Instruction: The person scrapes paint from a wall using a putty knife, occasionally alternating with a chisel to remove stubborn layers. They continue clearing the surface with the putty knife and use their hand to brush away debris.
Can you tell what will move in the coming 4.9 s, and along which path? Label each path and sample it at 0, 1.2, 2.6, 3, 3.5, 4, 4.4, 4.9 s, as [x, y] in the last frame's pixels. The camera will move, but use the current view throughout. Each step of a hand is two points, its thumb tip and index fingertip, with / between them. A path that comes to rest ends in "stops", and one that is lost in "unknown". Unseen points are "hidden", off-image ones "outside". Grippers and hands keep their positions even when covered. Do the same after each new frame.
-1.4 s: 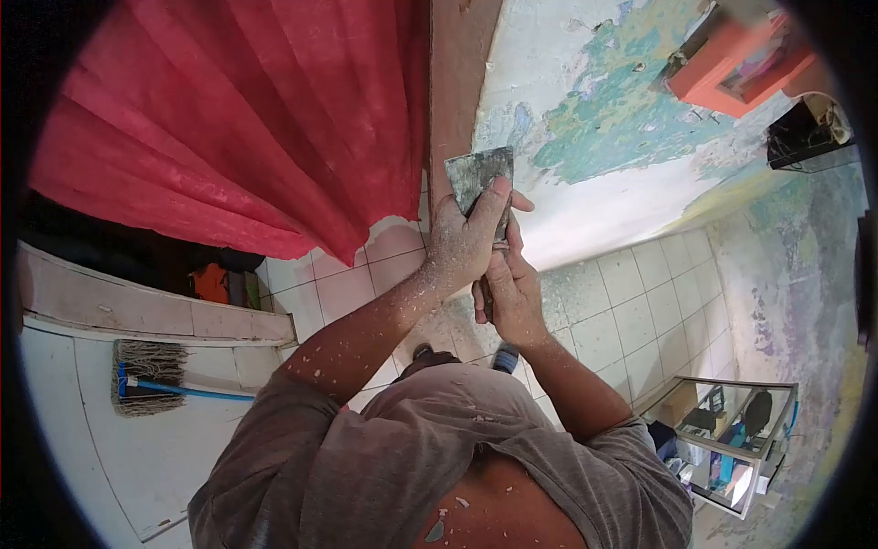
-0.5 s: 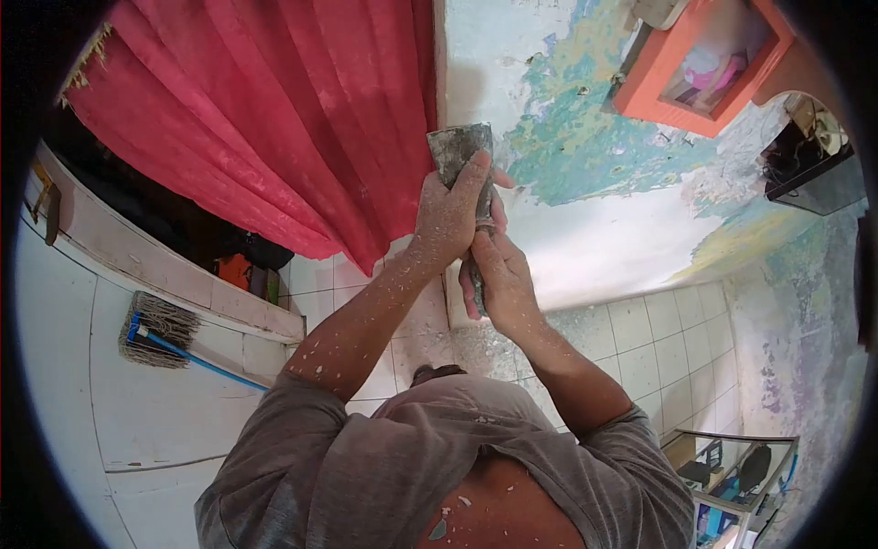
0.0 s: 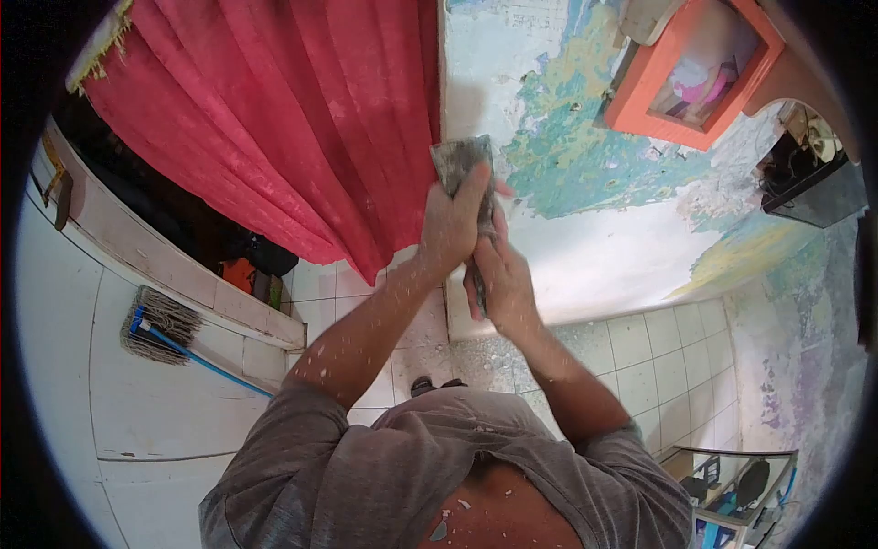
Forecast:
metal putty knife: [477, 206] [481, 193] [501, 203] [501, 199] [513, 167] [509, 207] [514, 221] [500, 201]
left hand: [483, 170]/[504, 203] [490, 151]/[507, 184] [504, 159]/[520, 185] [509, 155]/[525, 185] [516, 125]/[537, 159] [517, 156]/[536, 193] [524, 166]/[538, 198] [511, 167]/[524, 198]
right hand: [479, 250]/[486, 211] [484, 227]/[484, 215] [501, 237]/[509, 216] [503, 238]/[509, 213] [516, 210]/[518, 184] [519, 237]/[517, 201] [523, 236]/[494, 260] [504, 234]/[493, 221]

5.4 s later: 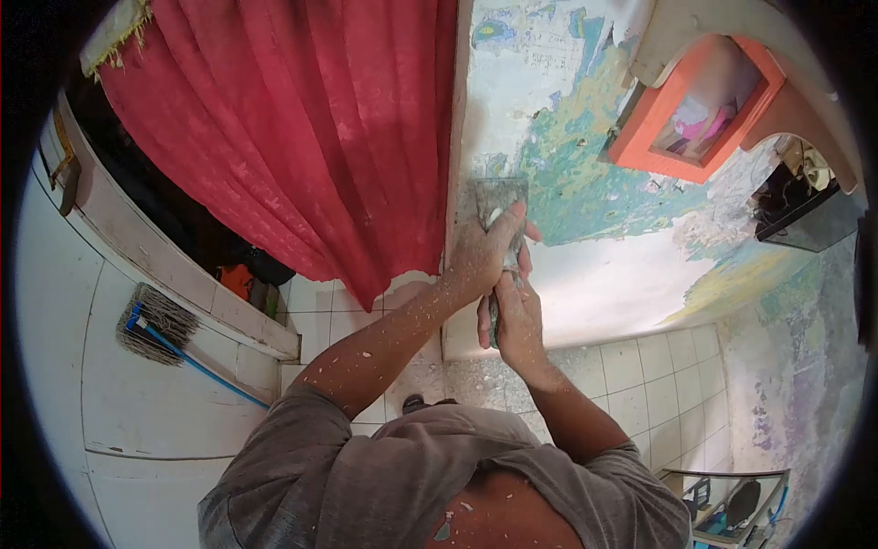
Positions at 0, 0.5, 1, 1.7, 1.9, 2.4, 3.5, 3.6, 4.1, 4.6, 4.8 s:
metal putty knife: [509, 244] [496, 234] [496, 215] [596, 351] [599, 342] [559, 275] [528, 271] [536, 264] [554, 266] [543, 267] [555, 264]
left hand: [517, 191]/[528, 225] [506, 181]/[519, 212] [503, 173]/[517, 208] [560, 233]/[568, 197] [521, 306]/[542, 281] [555, 256]/[574, 291] [539, 252]/[538, 276] [540, 251]/[536, 276] [550, 248]/[565, 281] [549, 262]/[545, 292] [554, 262]/[549, 290]
right hand: [506, 266]/[489, 256] [493, 256]/[477, 243] [487, 251]/[467, 248] [583, 379]/[582, 373] [592, 366]/[587, 358] [546, 299]/[558, 282] [510, 289]/[504, 285] [511, 286]/[512, 279] [536, 282]/[553, 276] [499, 306]/[535, 279] [536, 289]/[554, 277]

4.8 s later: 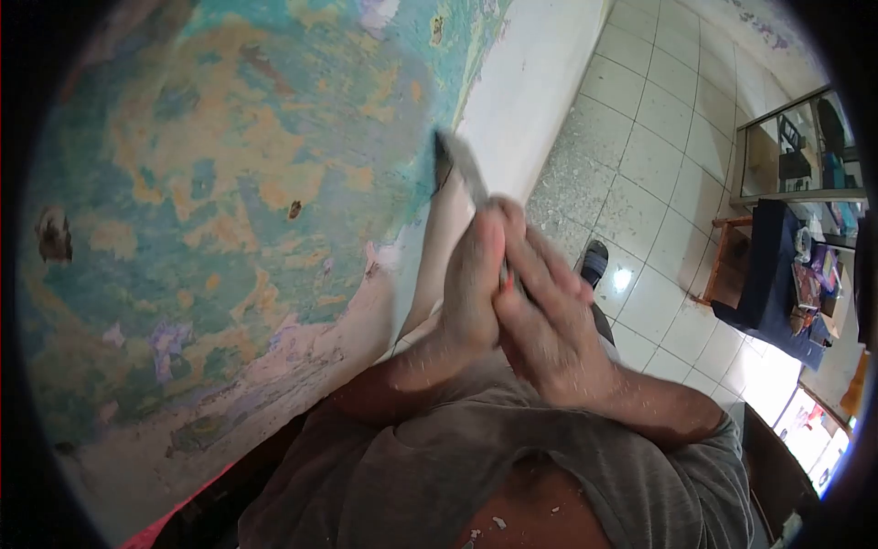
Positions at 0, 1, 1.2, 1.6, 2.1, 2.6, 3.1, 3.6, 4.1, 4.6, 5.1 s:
metal putty knife: [483, 207] [489, 194] [502, 201] [503, 146] [519, 178] [532, 101] [527, 183] [533, 93] [526, 141] [547, 145] [545, 94]
left hand: [478, 207]/[519, 236] [457, 191]/[529, 209] [484, 189]/[547, 209] [477, 130]/[544, 175] [494, 156]/[552, 193] [516, 76]/[569, 113] [515, 158]/[537, 125] [525, 98]/[545, 110] [544, 123]/[506, 89] [571, 142]/[535, 103] [549, 82]/[535, 75]
right hand: [512, 310]/[507, 227] [510, 302]/[514, 206] [524, 287]/[522, 196] [536, 245]/[541, 151] [552, 272]/[573, 178] [555, 157]/[531, 112] [562, 246]/[535, 167] [556, 256]/[529, 187] [554, 234]/[521, 166] [586, 222]/[547, 143] [572, 179]/[532, 129]

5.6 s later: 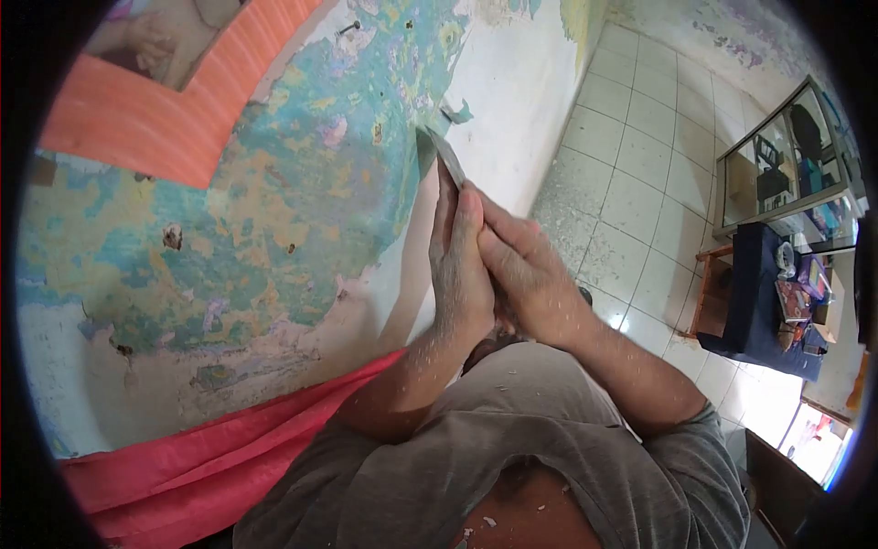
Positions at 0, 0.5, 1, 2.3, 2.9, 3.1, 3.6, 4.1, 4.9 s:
metal putty knife: [461, 187] [488, 148] [472, 171] [478, 158] [488, 121] [481, 118] [483, 131] [491, 92] [497, 84]
left hand: [449, 195]/[479, 151] [481, 137]/[505, 147] [471, 169]/[510, 195] [485, 153]/[511, 173] [487, 115]/[486, 111] [479, 109]/[494, 117] [496, 123]/[521, 122] [493, 91]/[491, 90] [508, 78]/[548, 89]
right hand: [479, 221]/[461, 183] [515, 191]/[498, 164] [517, 221]/[496, 191] [509, 163]/[488, 141] [529, 159]/[505, 134] [520, 159]/[494, 153] [511, 146]/[491, 127] [524, 135]/[495, 125] [529, 112]/[506, 99]

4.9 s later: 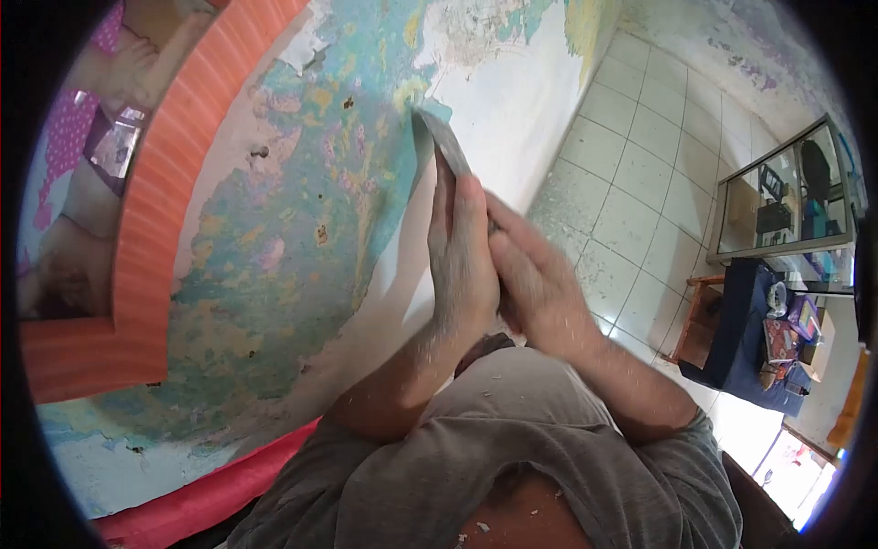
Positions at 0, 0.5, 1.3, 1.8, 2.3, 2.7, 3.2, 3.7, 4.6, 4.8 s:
metal putty knife: [464, 176] [472, 114] [486, 128] [495, 90] [537, 93] [513, 177] [461, 170] [468, 166] [486, 95] [515, 137]
left hand: [464, 202]/[521, 190] [465, 108]/[474, 107] [491, 113]/[487, 101] [499, 88]/[500, 94] [543, 63]/[520, 60] [519, 170]/[544, 192] [455, 175]/[461, 159] [457, 172]/[487, 191] [472, 101]/[501, 117] [511, 138]/[547, 159]
right hand: [500, 206]/[481, 172] [498, 172]/[473, 145] [527, 177]/[503, 142] [526, 124]/[499, 110] [565, 107]/[536, 96] [551, 239]/[528, 187] [497, 234]/[471, 192] [513, 234]/[485, 181] [518, 157]/[497, 126] [552, 193]/[523, 144]

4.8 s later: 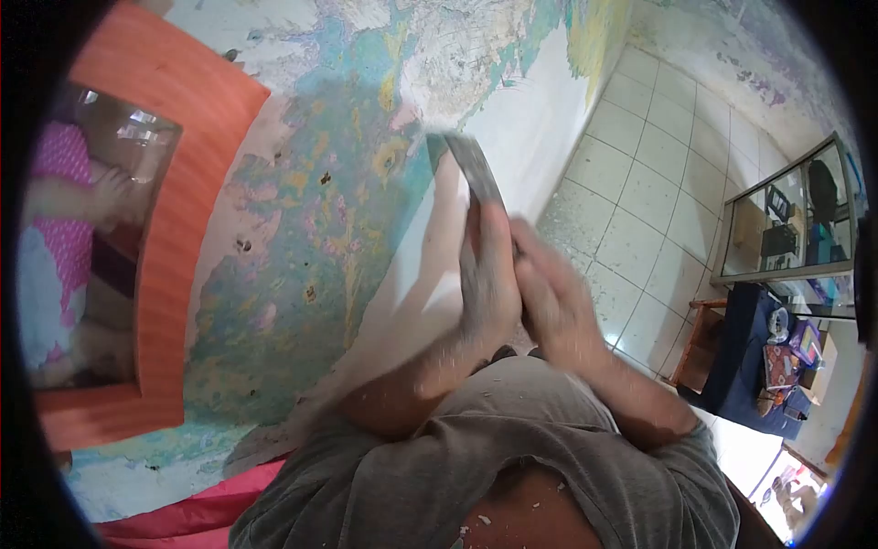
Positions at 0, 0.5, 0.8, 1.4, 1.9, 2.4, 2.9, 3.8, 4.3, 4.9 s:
metal putty knife: [491, 202] [472, 180] [477, 175] [504, 181] [498, 168] [512, 189] [512, 93] [514, 125] [547, 34] [514, 158]
left hand: [485, 207]/[526, 219] [461, 189]/[512, 228] [465, 185]/[503, 206] [504, 167]/[530, 191] [493, 180]/[513, 181] [507, 184]/[541, 201] [515, 100]/[515, 98] [523, 119]/[509, 113] [557, 28]/[553, 40] [519, 126]/[528, 123]
right hand: [521, 265]/[501, 206] [499, 239]/[487, 208] [505, 230]/[490, 205] [527, 214]/[511, 183] [526, 214]/[509, 191] [533, 214]/[518, 183] [531, 140]/[509, 134] [546, 145]/[529, 130] [565, 64]/[546, 69] [537, 206]/[523, 173]

